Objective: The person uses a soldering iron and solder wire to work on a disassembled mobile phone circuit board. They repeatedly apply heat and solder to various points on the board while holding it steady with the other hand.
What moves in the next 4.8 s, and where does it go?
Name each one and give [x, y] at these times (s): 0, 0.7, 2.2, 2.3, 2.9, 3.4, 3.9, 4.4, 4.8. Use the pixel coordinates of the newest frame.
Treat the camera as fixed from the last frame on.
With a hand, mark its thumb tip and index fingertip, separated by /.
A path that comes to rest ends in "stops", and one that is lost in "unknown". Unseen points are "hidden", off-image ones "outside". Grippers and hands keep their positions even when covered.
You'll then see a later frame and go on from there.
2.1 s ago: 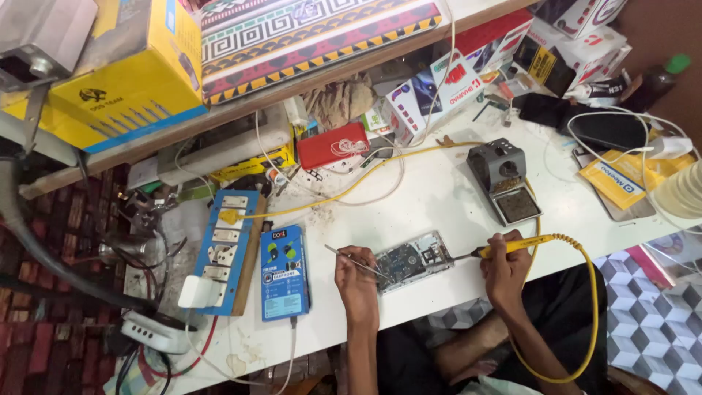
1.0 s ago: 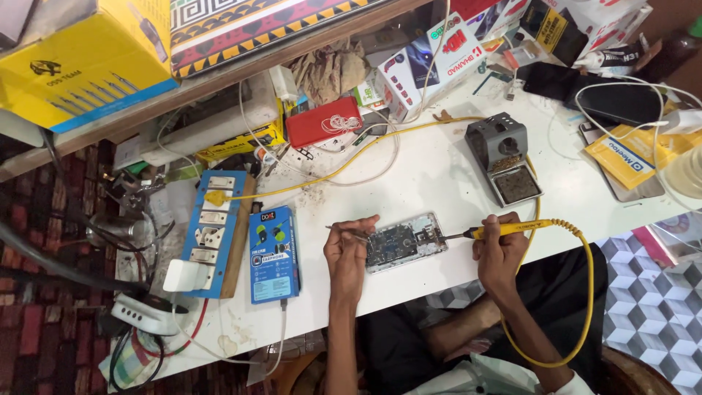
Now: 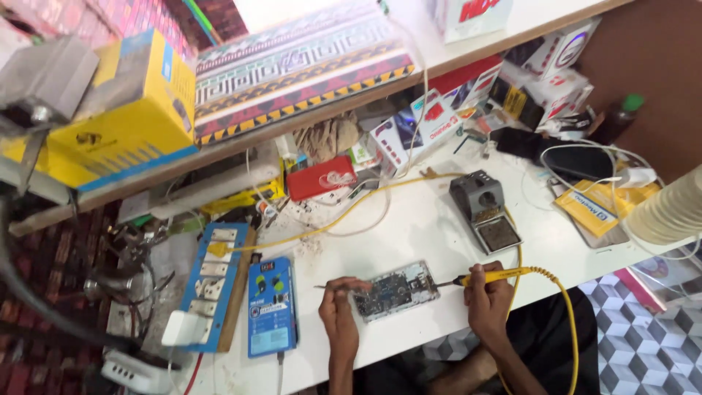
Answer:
left hand: [341, 285]/[355, 280] [348, 285]/[357, 279] [350, 291]/[363, 291] stops

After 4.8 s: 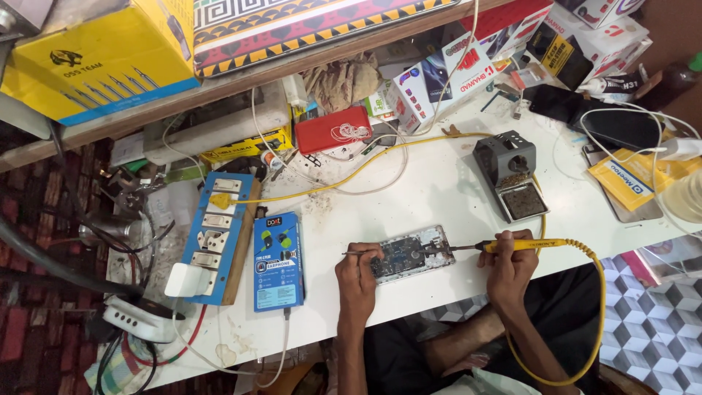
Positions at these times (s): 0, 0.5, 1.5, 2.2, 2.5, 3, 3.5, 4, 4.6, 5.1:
yellow soldering iron: [507, 246] [503, 246] [508, 244] [509, 244] [511, 248] [508, 245] [508, 244] [510, 243] [512, 240] [522, 240]
right hand: [507, 233]/[496, 241] [502, 234]/[492, 242] [507, 231]/[497, 240] [507, 232]/[497, 243] [512, 234]/[501, 245] [508, 232]/[498, 244] [506, 232]/[496, 240] [509, 230]/[499, 241] [516, 227]/[506, 235] [528, 225]/[515, 236]

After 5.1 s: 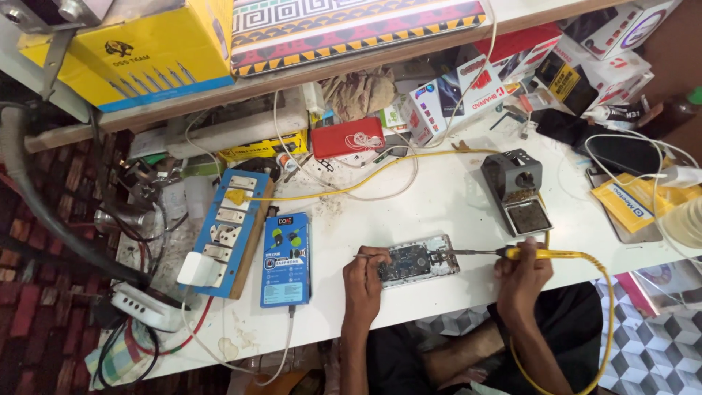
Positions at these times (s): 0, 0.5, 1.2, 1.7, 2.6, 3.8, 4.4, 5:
yellow soldering iron: [524, 253] [508, 251] [519, 256] [520, 256] [530, 262] [535, 262] [526, 265] [524, 268]
disassembled mobile phone: [417, 260] [419, 258] [417, 256] [421, 256] [431, 261] stops
thin metal tweezers: [372, 256] [371, 257] hidden hidden hidden [412, 251] [399, 254] [393, 260]
left hand: [373, 253]/[384, 259] [372, 254]/[385, 255] [379, 237]/[385, 238] [398, 264]/[379, 243] [431, 268]/[402, 273] [431, 307]/[404, 241] [402, 239]/[410, 230] [393, 253]/[405, 255]
right hand: [531, 239]/[518, 250] [510, 238]/[500, 248] [522, 241]/[514, 248] [521, 243]/[517, 253] [535, 251]/[532, 259] [536, 247]/[534, 261] [527, 252]/[524, 261] [524, 254]/[522, 265]

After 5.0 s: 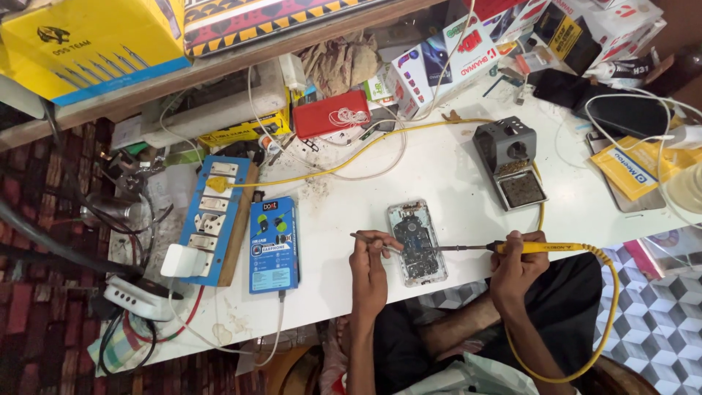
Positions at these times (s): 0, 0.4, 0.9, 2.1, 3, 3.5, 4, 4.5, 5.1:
left hand: [375, 237]/[389, 238] [384, 247]/[392, 240] [384, 250]/[391, 251] [384, 246]/[392, 246] [385, 249]/[394, 249] [385, 248]/[391, 254] stops
right hand: [516, 232]/[514, 244] [515, 233]/[511, 242] [525, 233]/[514, 238] [520, 241]/[511, 247] stops

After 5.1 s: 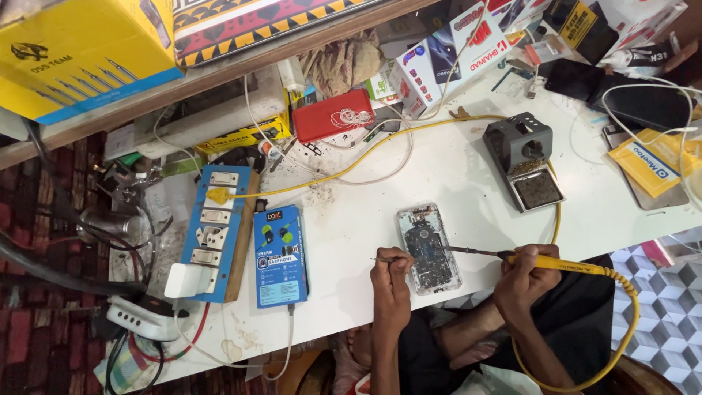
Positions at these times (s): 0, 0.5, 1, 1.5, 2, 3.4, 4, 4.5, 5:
yellow soldering iron: [529, 260] [528, 259] [531, 255] [528, 253] [529, 255] [512, 241] [511, 244] stops
disassembled mobile phone: [429, 248] [423, 251] [423, 254] [420, 259] [416, 268] [421, 263] [424, 263] [425, 260] [432, 257]
right hand: [534, 247]/[521, 252] [533, 246]/[521, 252] [539, 242]/[525, 251] [532, 239]/[520, 246] [533, 241]/[520, 249] [510, 228]/[501, 237] [508, 232]/[500, 240] stops

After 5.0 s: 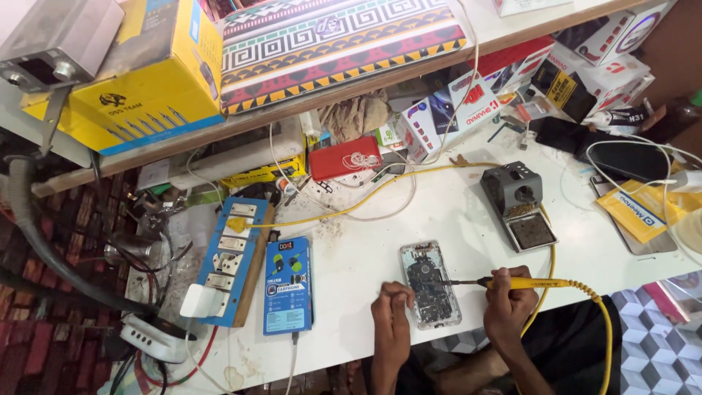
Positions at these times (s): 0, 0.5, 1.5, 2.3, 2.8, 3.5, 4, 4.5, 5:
left hand: [400, 288]/[408, 299] [366, 352]/[392, 349] [428, 333]/[449, 316] [395, 288]/[405, 285] [396, 288]/[407, 287] stops
right hand: [503, 270]/[495, 279] [507, 269]/[500, 276] [514, 260]/[507, 267] stops

